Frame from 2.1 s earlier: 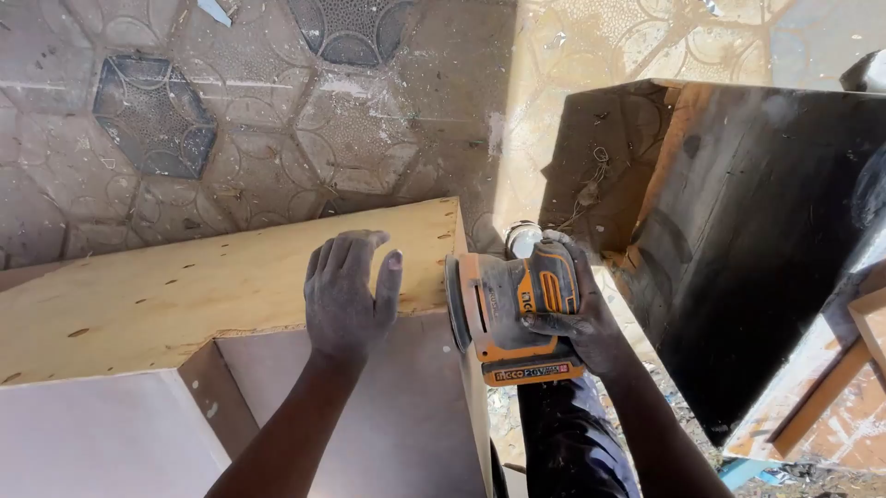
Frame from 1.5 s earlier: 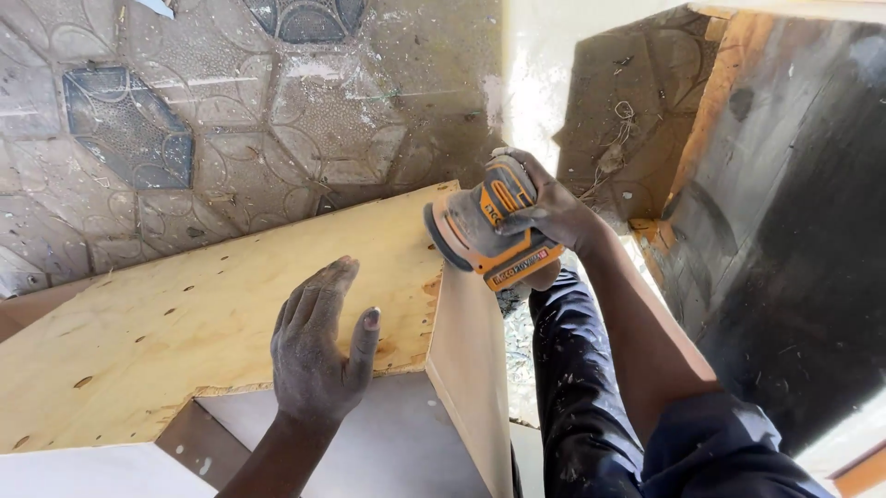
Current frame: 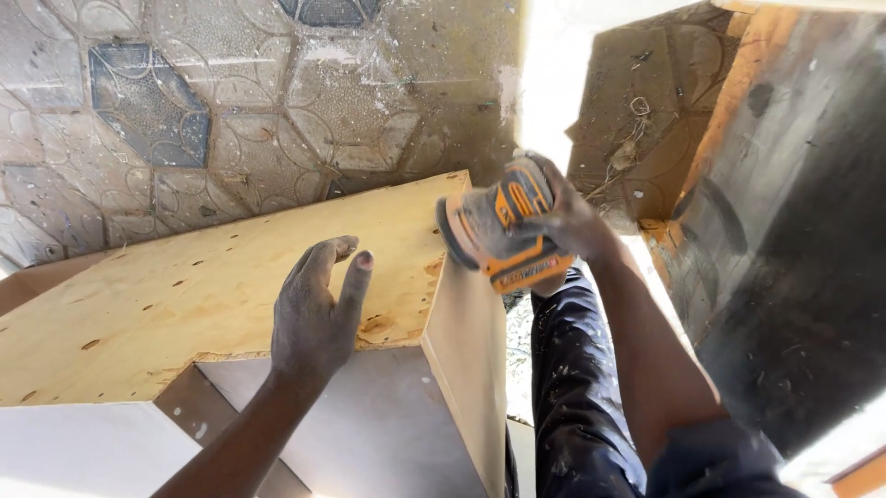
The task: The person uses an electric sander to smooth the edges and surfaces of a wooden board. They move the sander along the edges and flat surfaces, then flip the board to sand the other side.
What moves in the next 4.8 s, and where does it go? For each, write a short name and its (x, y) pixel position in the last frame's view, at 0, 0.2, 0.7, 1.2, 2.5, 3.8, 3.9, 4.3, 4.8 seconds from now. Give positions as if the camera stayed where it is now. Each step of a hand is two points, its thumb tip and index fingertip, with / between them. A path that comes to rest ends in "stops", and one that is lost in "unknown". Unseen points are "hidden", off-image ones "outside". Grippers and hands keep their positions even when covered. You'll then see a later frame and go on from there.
orange and grey cordless sander: (504, 225) (511, 304) (504, 272) (504, 188) (502, 172) (504, 166) (502, 162) (502, 166) (506, 175)
left hand: (364, 256)/(354, 244) (439, 252)/(412, 190) (521, 285)/(505, 229) (442, 218)/(430, 199) (427, 223)/(407, 196) (438, 203)/(436, 191) (432, 198)/(420, 182) (427, 198)/(411, 182) (410, 194)/(398, 179)
right hand: (501, 234)/(512, 154) (503, 341)/(521, 236) (522, 324)/(551, 244) (504, 194)/(521, 191) (503, 180)/(530, 146) (506, 181)/(534, 140) (498, 184)/(532, 130) (505, 189)/(537, 141) (507, 206)/(543, 147)

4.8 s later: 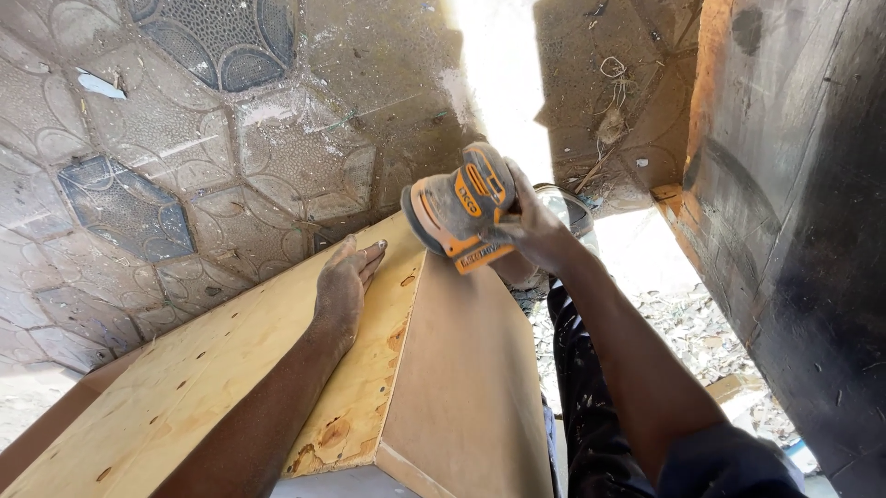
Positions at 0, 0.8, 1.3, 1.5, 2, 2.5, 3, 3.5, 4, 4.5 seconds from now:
orange and grey cordless sander: (460, 206) (474, 212) (461, 207) (444, 269) outside outside outside outside outside outside
left hand: (363, 253)/(353, 234) (363, 251)/(363, 236) (348, 242)/(355, 235) (341, 233)/(346, 237) outside outside outside outside outside outside
right hand: (469, 242)/(495, 161) (485, 232)/(498, 211) (470, 220)/(474, 144) (457, 294)/(444, 181) outside/(230, 486) outside outside outside outside outside

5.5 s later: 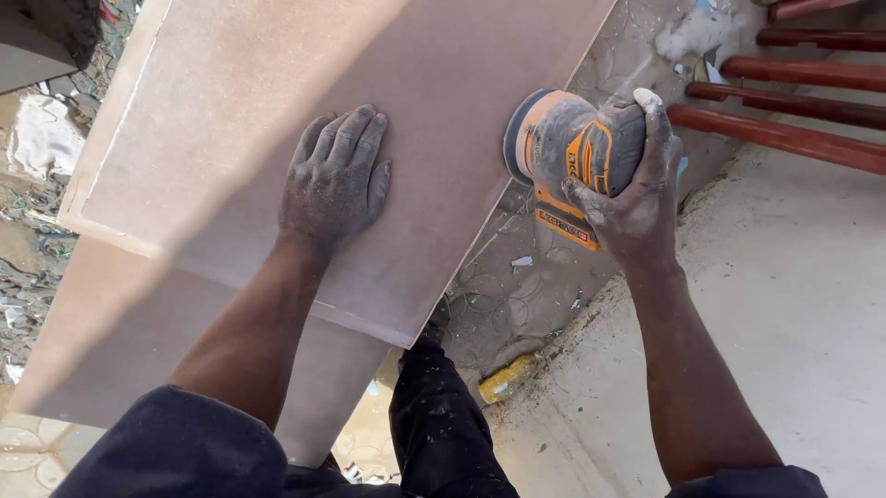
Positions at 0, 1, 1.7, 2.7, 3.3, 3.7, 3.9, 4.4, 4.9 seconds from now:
orange and grey cordless sander: (570, 152) (469, 234) (518, 165) (492, 230) (484, 245) (495, 214) (468, 289) (486, 197) (430, 277)
left hand: (383, 157)/(383, 116) (335, 211)/(327, 174) (337, 216)/(329, 174) (339, 216)/(326, 176) (341, 218)/(325, 176) (340, 218)/(325, 182) (336, 217)/(322, 182) (332, 218)/(326, 179) (314, 223)/(312, 182)
right hand: (575, 189)/(644, 97) (492, 264)/(521, 188) (545, 192)/(557, 89) (509, 254)/(537, 184) (499, 270)/(525, 202) (510, 243)/(532, 164) (482, 313)/(505, 249) (503, 217)/(549, 133) (430, 321)/(471, 243)

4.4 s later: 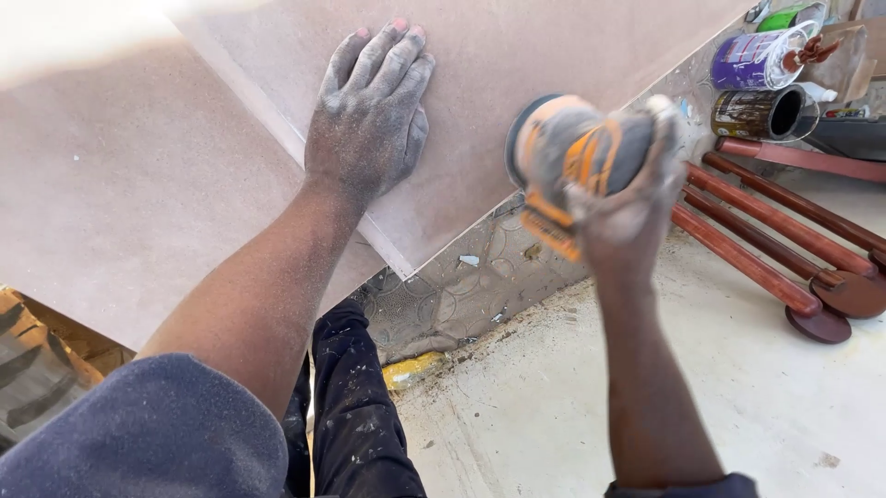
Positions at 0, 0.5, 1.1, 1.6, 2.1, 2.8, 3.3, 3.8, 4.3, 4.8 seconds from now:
orange and grey cordless sander: (572, 162) (502, 213) (643, 134) (732, 91) (495, 273) (555, 205) (438, 288) (348, 150) (384, 238) (437, 264)
left hand: (411, 108)/(430, 61) (404, 98)/(422, 52) (454, 113)/(439, 55) (447, 97)/(442, 54) (423, 87)/(423, 53) (408, 82)/(417, 49) (300, 178)/(267, 137) (406, 318)/(376, 274) (374, 318)/(363, 276) (396, 326)/(413, 313)
right hand: (574, 189)/(679, 119) (471, 264)/(578, 190) (635, 160)/(744, 103) (725, 121)/(846, 32) (489, 331)/(549, 263) (544, 249)/(621, 149) (439, 328)/(483, 232) (369, 169)/(356, 31) (402, 256)/(393, 159) (440, 284)/(477, 197)

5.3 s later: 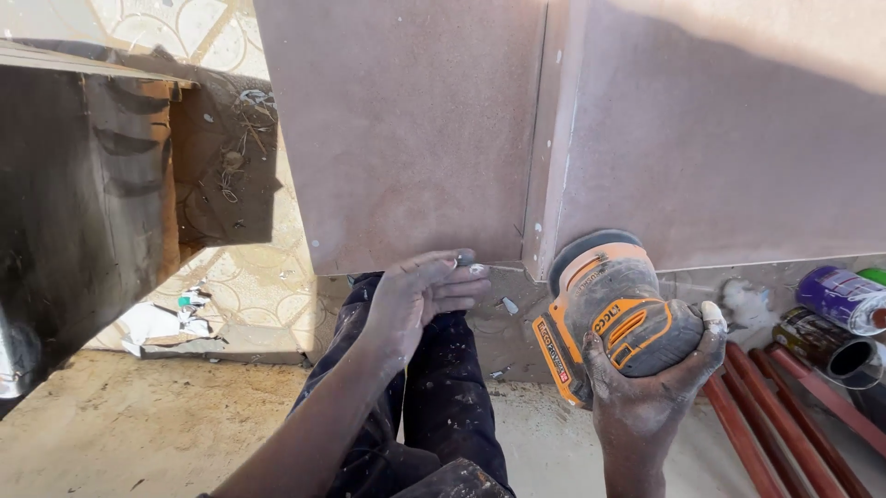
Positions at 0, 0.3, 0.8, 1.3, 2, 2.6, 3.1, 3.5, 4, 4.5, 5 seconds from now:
orange and grey cordless sander: (609, 313) (589, 342) (414, 328) (443, 326) (471, 317) (416, 318) (353, 329) (447, 315) (590, 341) (565, 342) (712, 325)
left hand: (453, 264)/(474, 255) (470, 223)/(410, 251) (459, 202)/(400, 241) (471, 207)/(407, 245) (473, 209)/(409, 247) (465, 206)/(404, 237) (466, 208)/(406, 240) (473, 214)/(408, 247) (475, 210)/(411, 244) (657, 205)/(605, 219) (589, 227)/(564, 220)
right hand: (590, 336)/(706, 308) (575, 359)/(665, 372) (402, 339)/(476, 342) (430, 341)/(497, 342) (464, 334)/(521, 337) (407, 338)/(458, 336) (348, 347)/(401, 340) (443, 335)/(491, 337) (548, 375)/(609, 384) (551, 357)/(608, 357) (701, 339)/(751, 356)

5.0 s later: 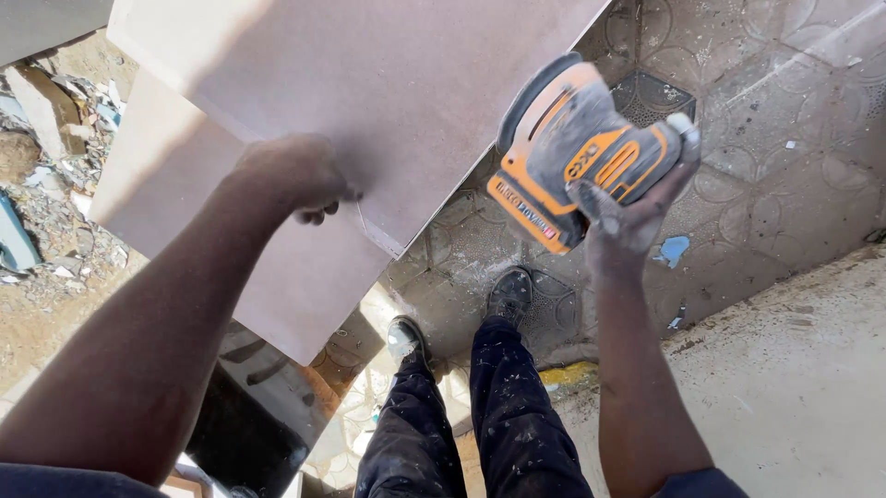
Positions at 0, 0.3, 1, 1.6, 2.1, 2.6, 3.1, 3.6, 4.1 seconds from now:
orange and grey cordless sander: (579, 152) (529, 207) outside outside outside outside outside outside outside
left hand: (361, 198)/(332, 215) outside/(457, 60) outside/(474, 5) outside/(472, 5) outside/(471, 10) outside/(474, 10) outside/(471, 6) outside/(470, 5) outside/(469, 8)
right hand: (577, 178)/(681, 130) (520, 239)/(635, 213) outside (579, 43)/outside outside outside outside outside (666, 22)/outside

